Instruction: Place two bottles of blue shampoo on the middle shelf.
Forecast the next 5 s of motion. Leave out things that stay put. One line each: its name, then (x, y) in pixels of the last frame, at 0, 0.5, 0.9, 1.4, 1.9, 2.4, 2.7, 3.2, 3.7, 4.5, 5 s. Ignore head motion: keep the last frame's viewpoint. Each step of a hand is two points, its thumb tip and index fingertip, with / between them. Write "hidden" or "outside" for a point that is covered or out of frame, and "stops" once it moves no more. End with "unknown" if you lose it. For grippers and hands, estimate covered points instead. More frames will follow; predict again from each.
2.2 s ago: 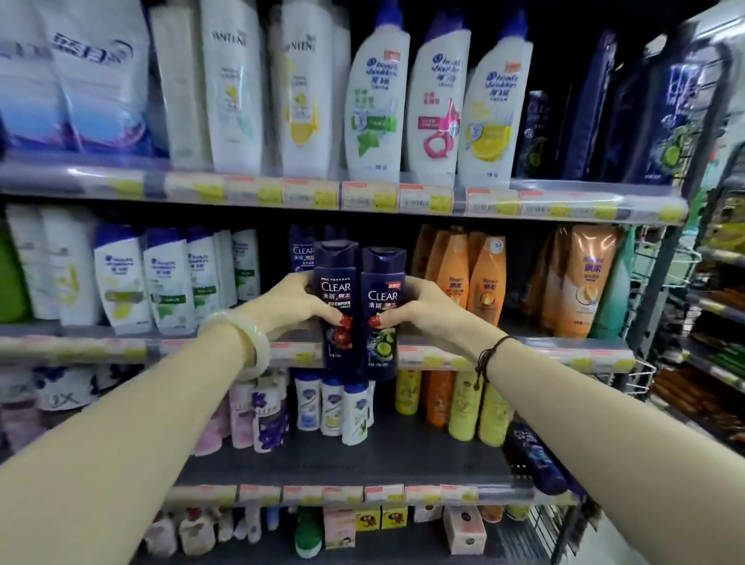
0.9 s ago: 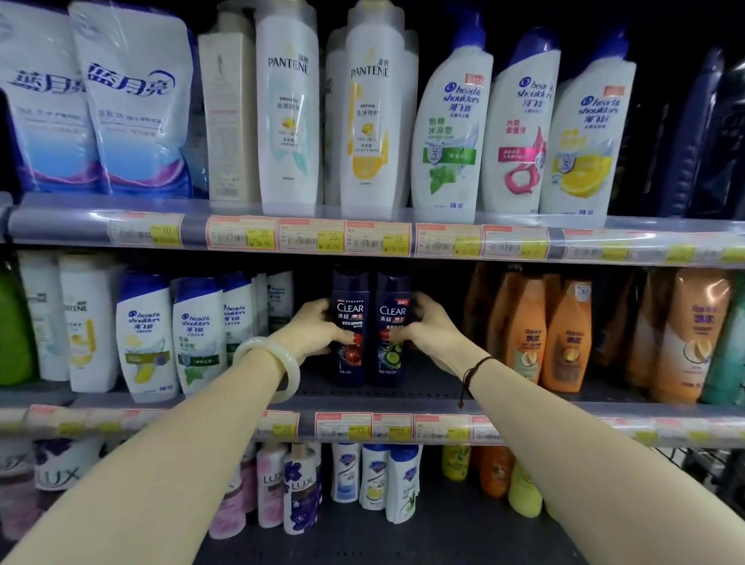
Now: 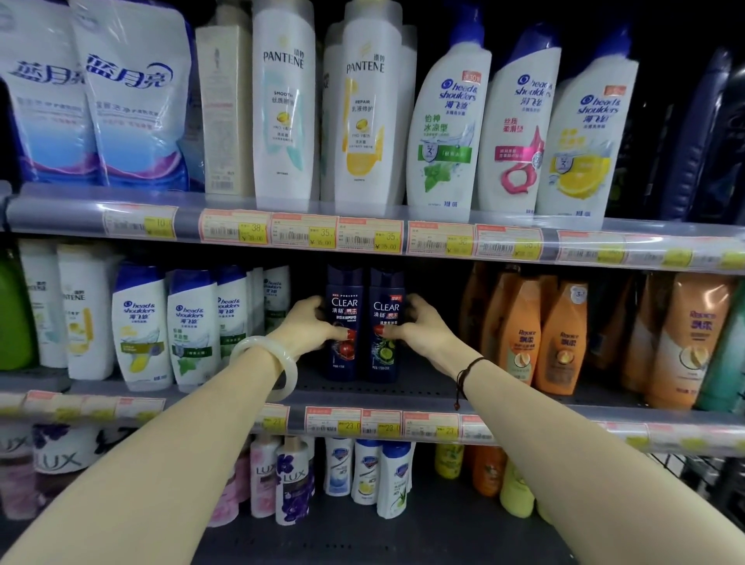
dark blue Clear shampoo bottle with blue graphic: outside outside outside outside outside (687, 549) (676, 548) (664, 544) (661, 549) (680, 564) (682, 559)
left hand: (350, 336)/(340, 308) (359, 364)/(351, 353) (462, 420)/(455, 391) (557, 564)/(547, 523) (606, 563)/(584, 531) (628, 546)/(612, 529) (641, 556)/(606, 532) (640, 559)/(595, 530) (625, 564)/(611, 537) outside/(626, 536) outside/(608, 525)
right hand: (380, 332)/(392, 301) (413, 368)/(424, 347) (508, 439)/(501, 414) outside/(625, 543) outside/(675, 564) (671, 548)/(670, 535) (666, 536)/(662, 522) (652, 556)/(645, 531) outside/(646, 562) outside/(657, 559) outside/(639, 530)

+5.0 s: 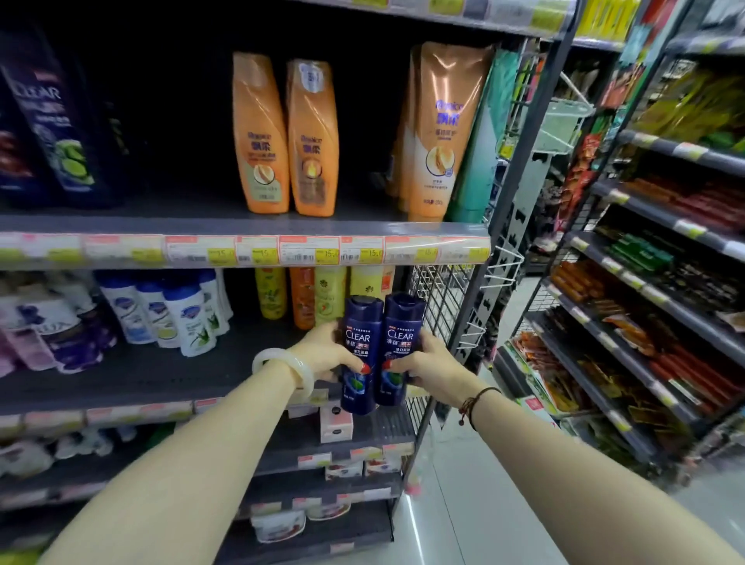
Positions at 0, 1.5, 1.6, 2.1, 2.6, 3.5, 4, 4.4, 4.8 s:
dark blue Clear shampoo bottle with blue graphic: (360, 354) (18, 159) outside outside outside outside outside outside outside
dark blue Clear shampoo bottle with blue graphic: (398, 351) (55, 143) (24, 102) outside outside (27, 122) stops
left hand: (366, 374)/(365, 335) (31, 192)/(28, 120) (6, 162)/(13, 88) outside outside outside (0, 184)/outside outside (44, 185)/(66, 149)
right hand: (389, 372)/(386, 335) (102, 190)/(88, 130) (75, 158)/(55, 93) (19, 165)/(8, 106) (8, 153)/(49, 128) (16, 170)/(66, 121) (19, 167)/(56, 109) (53, 169)/(121, 137) (120, 187)/(164, 150)

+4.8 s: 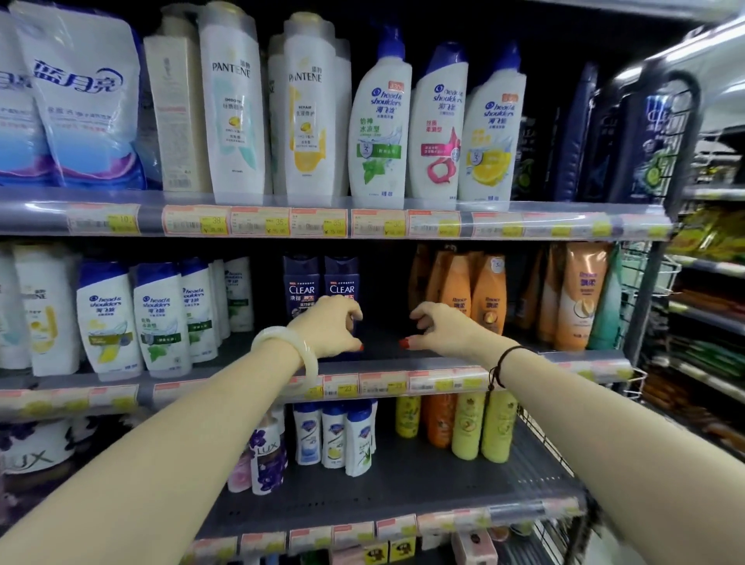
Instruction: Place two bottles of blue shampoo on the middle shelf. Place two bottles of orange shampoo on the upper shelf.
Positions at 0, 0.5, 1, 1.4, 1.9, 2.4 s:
left hand: (363, 345)/(361, 319) (448, 343)/(437, 314) (460, 341)/(423, 295) (461, 334)/(434, 298) (453, 336)/(428, 295) (434, 337)/(416, 316)
right hand: (402, 342)/(410, 315) (522, 343)/(534, 327) (485, 339)/(486, 305) (480, 333)/(481, 303) (483, 333)/(480, 304) (490, 331)/(502, 327)

